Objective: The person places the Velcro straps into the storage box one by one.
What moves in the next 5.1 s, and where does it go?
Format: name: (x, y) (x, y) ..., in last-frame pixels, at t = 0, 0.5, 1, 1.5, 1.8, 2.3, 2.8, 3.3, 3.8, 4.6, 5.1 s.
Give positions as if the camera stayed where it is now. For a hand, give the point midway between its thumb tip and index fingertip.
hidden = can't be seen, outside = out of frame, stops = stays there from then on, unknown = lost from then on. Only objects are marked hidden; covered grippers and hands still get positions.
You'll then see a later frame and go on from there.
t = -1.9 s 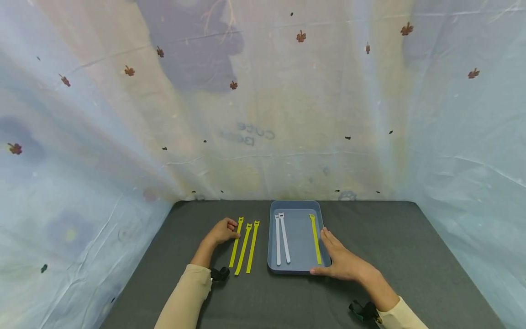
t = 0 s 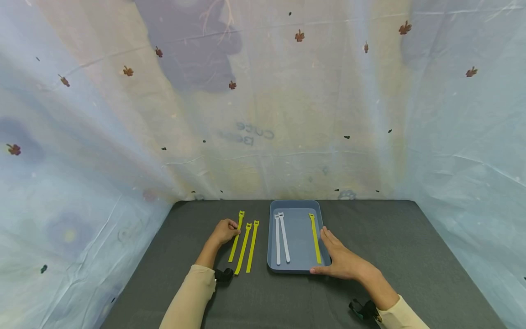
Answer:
yellow Velcro strap: (237, 237) (235, 236) (235, 228) (255, 223) (274, 224) (293, 228) (300, 232) (305, 235) (308, 236) stops
left hand: (234, 231) (231, 229) (234, 218) (252, 214) (270, 214) (289, 219) (297, 223) (301, 227) (302, 231) stops

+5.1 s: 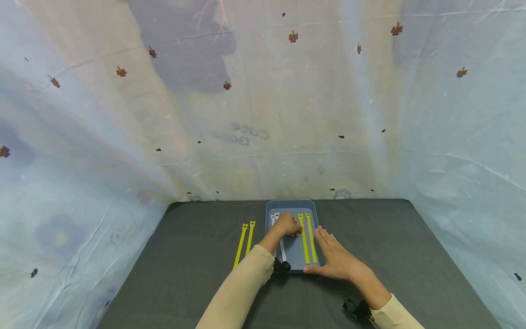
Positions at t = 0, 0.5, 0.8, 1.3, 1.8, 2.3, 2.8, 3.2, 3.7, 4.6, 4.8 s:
left hand: (298, 232) (295, 228) (290, 225) (274, 221) (255, 222) (239, 230) (238, 238) stops

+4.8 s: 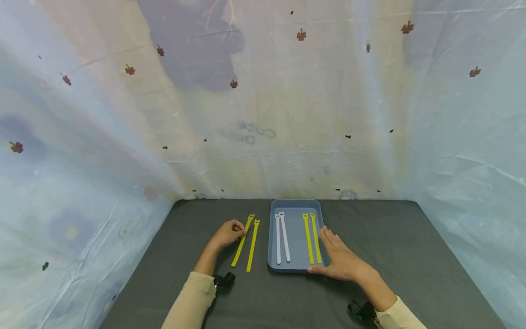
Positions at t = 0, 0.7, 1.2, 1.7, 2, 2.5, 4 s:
yellow Velcro strap: (242, 240) (245, 234) (254, 225) (272, 224) (283, 228) (294, 229) (299, 235)
left hand: (241, 233) (243, 225) (252, 216) (269, 214) (281, 216) (292, 218) (295, 230)

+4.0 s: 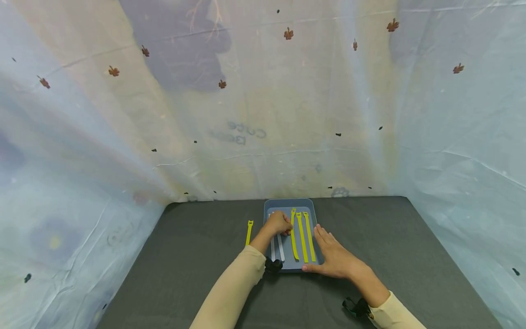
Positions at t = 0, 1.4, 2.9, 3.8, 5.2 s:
left hand: (289, 229) (275, 221) (244, 234) (244, 237) (245, 230)

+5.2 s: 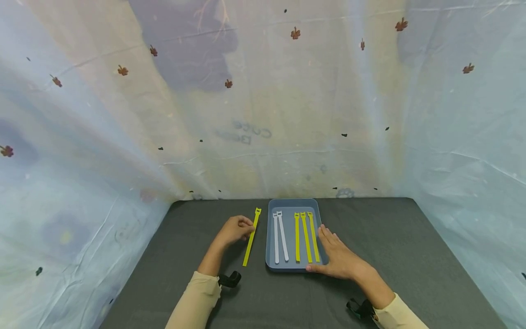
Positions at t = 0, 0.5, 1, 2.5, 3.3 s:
yellow Velcro strap: (251, 237) (256, 229) (274, 226) (291, 233) hidden
left hand: (249, 229) (254, 220) (271, 216) (286, 226) unknown

